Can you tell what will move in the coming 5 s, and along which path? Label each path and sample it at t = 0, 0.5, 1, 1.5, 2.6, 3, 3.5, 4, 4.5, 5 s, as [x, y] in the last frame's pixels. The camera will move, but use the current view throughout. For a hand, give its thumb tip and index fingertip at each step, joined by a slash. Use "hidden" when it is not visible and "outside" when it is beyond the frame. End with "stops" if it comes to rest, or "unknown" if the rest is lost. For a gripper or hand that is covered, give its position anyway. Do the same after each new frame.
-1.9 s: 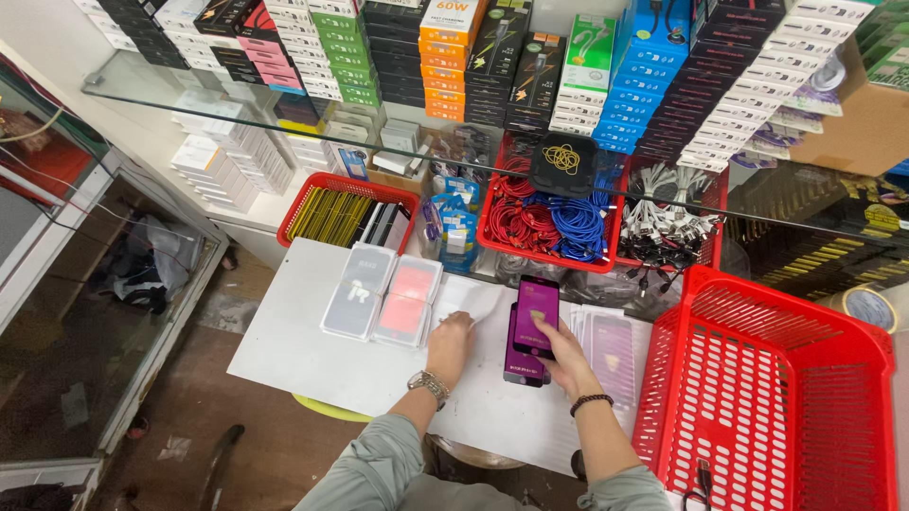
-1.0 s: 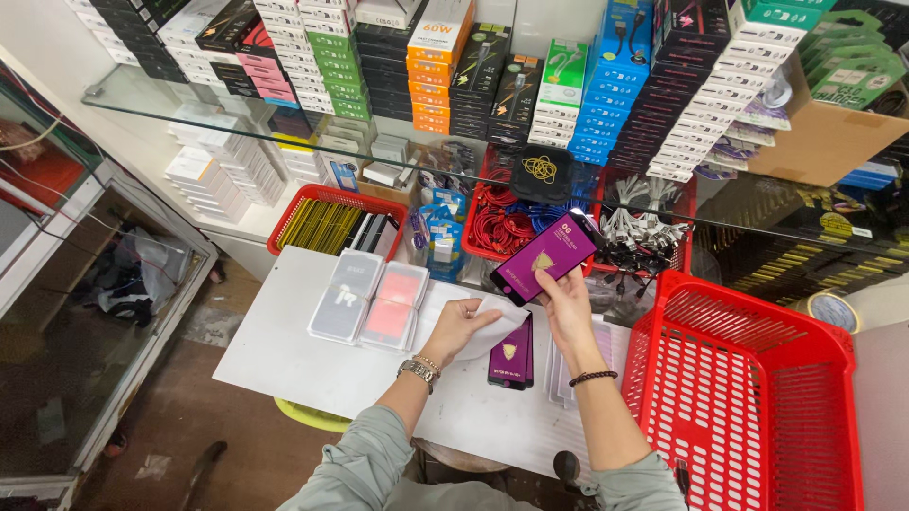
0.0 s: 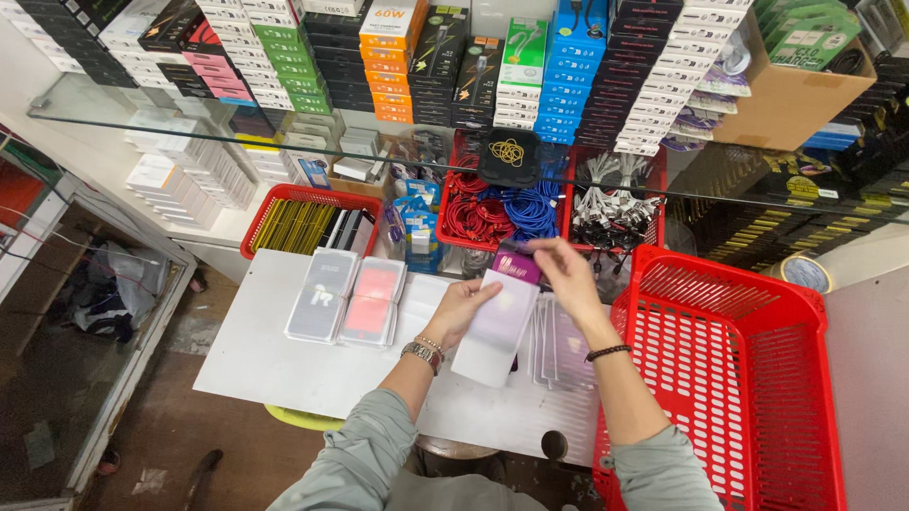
purple screen protector: [504, 299] [566, 342] [565, 347] [565, 347] [565, 347] [565, 347] [565, 347] [565, 347] hidden hidden
purple screen protector: [492, 339] [492, 339] [493, 329] [508, 317] [523, 281] [570, 254] [551, 248] [533, 275] [514, 351] [566, 345]
translucent white sleeve: [496, 329] [567, 345] [565, 348] [565, 348] [565, 348] [565, 348] [565, 348] [565, 348] hidden hidden
translucent white sleeve: [422, 305] [422, 305] [420, 304] [451, 288] [486, 298] [478, 298] [489, 315] [496, 329] [513, 351] [566, 347]
left hand: [501, 284]/[509, 287] [447, 326]/[426, 299] [425, 330]/[419, 317] [439, 307]/[427, 306] [484, 309]/[490, 296] [484, 284]/[489, 285] [489, 290]/[497, 295] [503, 296]/[510, 298] [527, 298]/[532, 300] [447, 327]/[427, 297]
right hand: [533, 251]/[526, 240] [577, 324]/[569, 304] [472, 351]/[514, 315] [496, 330]/[497, 320] [527, 296]/[517, 296] [565, 270]/[561, 259] [533, 270]/[536, 253] [557, 234]/[563, 214] [529, 310]/[532, 286] [573, 337]/[598, 282]

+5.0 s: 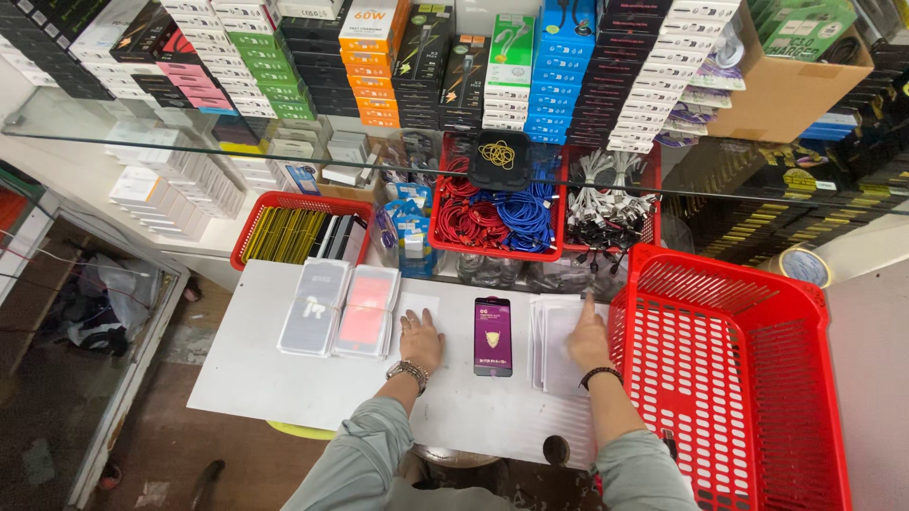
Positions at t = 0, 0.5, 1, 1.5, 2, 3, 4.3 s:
purple screen protector: [493, 336] [493, 336] [497, 322] [544, 256] [542, 254] [560, 326] hidden
translucent white sleeve: [418, 312] [418, 312] [445, 337] [461, 326] [471, 329] [563, 330] hidden
stack of sleeved purple screen protectors: [561, 345] [561, 345] [561, 345] [561, 345] [561, 345] [556, 339] [466, 307]
left hand: [445, 330]/[424, 300] [444, 341]/[411, 303] [459, 331]/[440, 304] [481, 296]/[483, 301] [488, 292]/[491, 298] [529, 292]/[507, 289] [463, 325]/[455, 281]
right hand: [572, 335]/[596, 279] [472, 355]/[515, 309] [486, 336]/[495, 319] [539, 272]/[538, 254] [531, 270]/[540, 247] [558, 305]/[577, 273] [483, 308]/[489, 281]

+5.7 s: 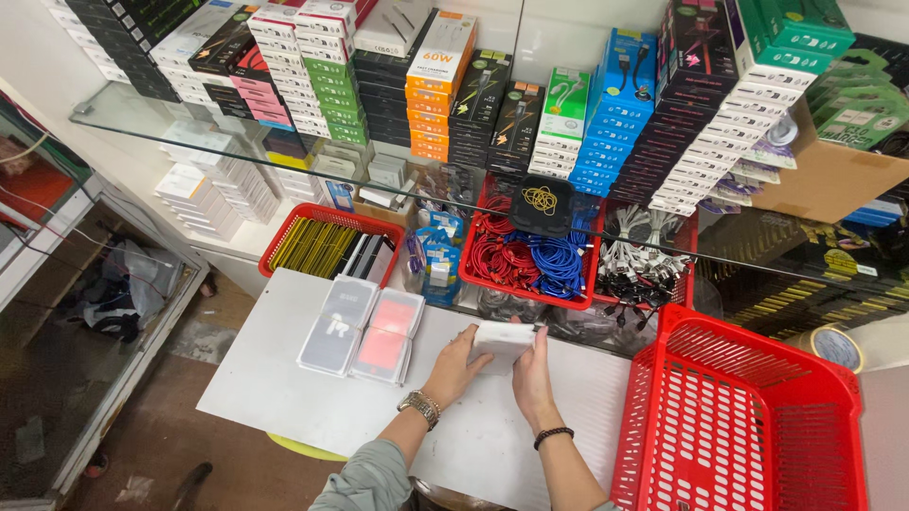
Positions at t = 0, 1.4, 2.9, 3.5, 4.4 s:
stack of sleeved purple screen protectors: [504, 339] [467, 290] [470, 323] [471, 326] [402, 330]
left hand: [493, 355]/[479, 326] [463, 279]/[473, 280] [468, 312]/[482, 310] [470, 318]/[472, 312] [381, 328]/[372, 304]
right hand: [543, 328]/[508, 318] [552, 204]/[554, 206] [578, 249]/[530, 265] [530, 307]/[522, 317] [400, 318]/[423, 305]

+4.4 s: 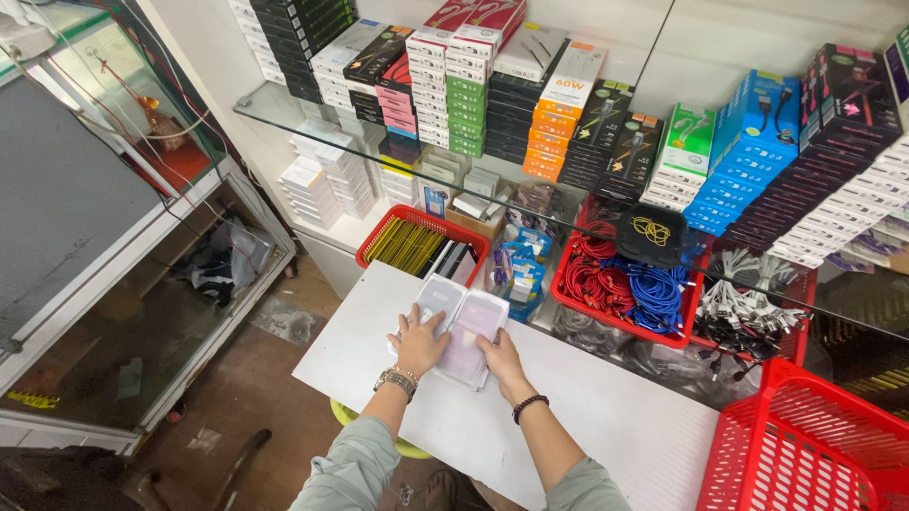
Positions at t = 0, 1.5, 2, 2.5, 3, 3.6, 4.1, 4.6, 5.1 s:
stack of black-framed screen protectors: [452, 261] [452, 261] [454, 266] [455, 272] [464, 270] [453, 268] [466, 252] [532, 385] [523, 380]
left hand: [451, 334]/[445, 309] [458, 286]/[461, 291] [467, 312]/[471, 306] [460, 304]/[457, 295] [475, 313]/[465, 284] [465, 286]/[453, 256] [464, 261]/[469, 245] [526, 381]/[504, 345] [526, 396]/[500, 357]
right hand: [473, 327]/[494, 319] [474, 291]/[468, 287] [463, 298]/[484, 271] [468, 306]/[468, 304] [473, 301]/[481, 287] [473, 292]/[481, 285] [479, 257]/[484, 257] [532, 376]/[540, 374] [516, 372]/[534, 359]

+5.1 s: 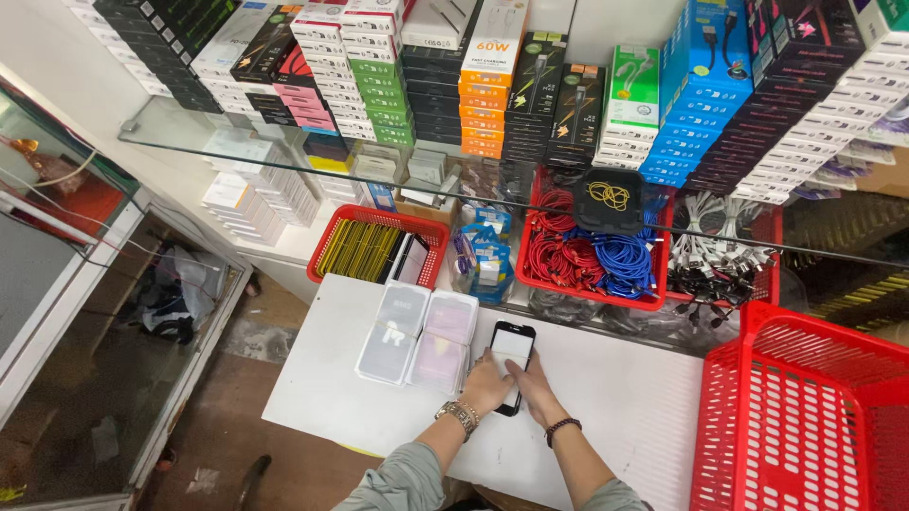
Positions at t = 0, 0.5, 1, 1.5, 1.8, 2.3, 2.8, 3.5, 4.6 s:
stack of black-framed screen protectors: [507, 366] [506, 361] [517, 361] [530, 358] [510, 351] [503, 343] [509, 361] [505, 364] [500, 369]
left hand: [515, 373]/[483, 338] [513, 358]/[478, 332] [518, 358]/[539, 355] [532, 354]/[544, 364] [506, 343]/[531, 338] [501, 340]/[512, 339] [506, 361]/[476, 331] [499, 359]/[469, 334] [538, 348]/[527, 323]
right hand: [501, 352]/[517, 334] [514, 353]/[519, 344] [528, 348]/[535, 332] [550, 301]/[550, 306] [598, 189]/[601, 186] [516, 343]/[512, 333] [507, 368]/[513, 357] [503, 369]/[502, 361] [565, 331]/[559, 328]

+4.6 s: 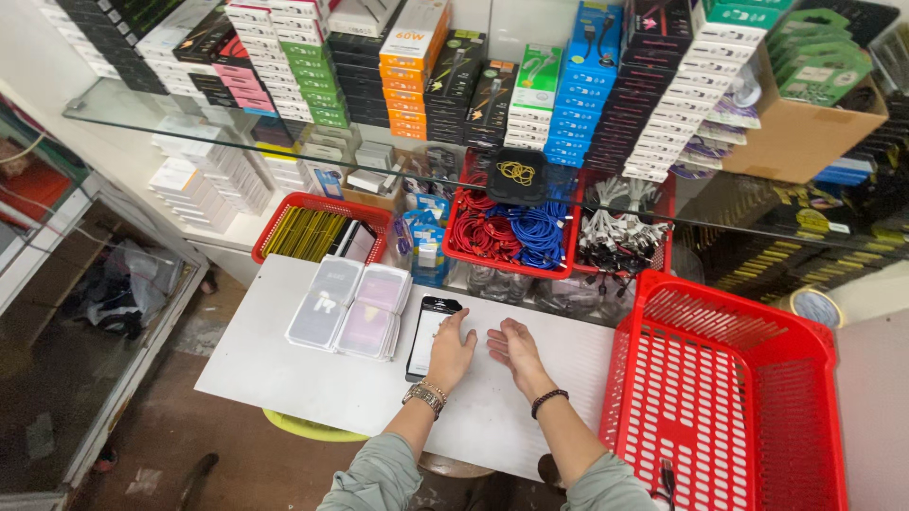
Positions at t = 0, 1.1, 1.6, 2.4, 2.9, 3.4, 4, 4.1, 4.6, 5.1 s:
cardboard box of white sleeves: hidden hidden hidden hidden hidden outside outside outside outside [590, 483]
left hand: [476, 329]/[467, 306] [522, 343]/[523, 334] [528, 376]/[532, 364] [535, 436]/[539, 428] [532, 443]/[533, 431] [518, 456]/[520, 441] outside outside outside/[550, 497] [566, 468]/[557, 438]
right hand: [500, 312]/[499, 312] [535, 322]/[543, 311] [542, 359]/[553, 346] [541, 435]/[552, 419] [538, 459]/[540, 431] [529, 482]/[526, 447] outside outside outside [598, 463]/[613, 459]

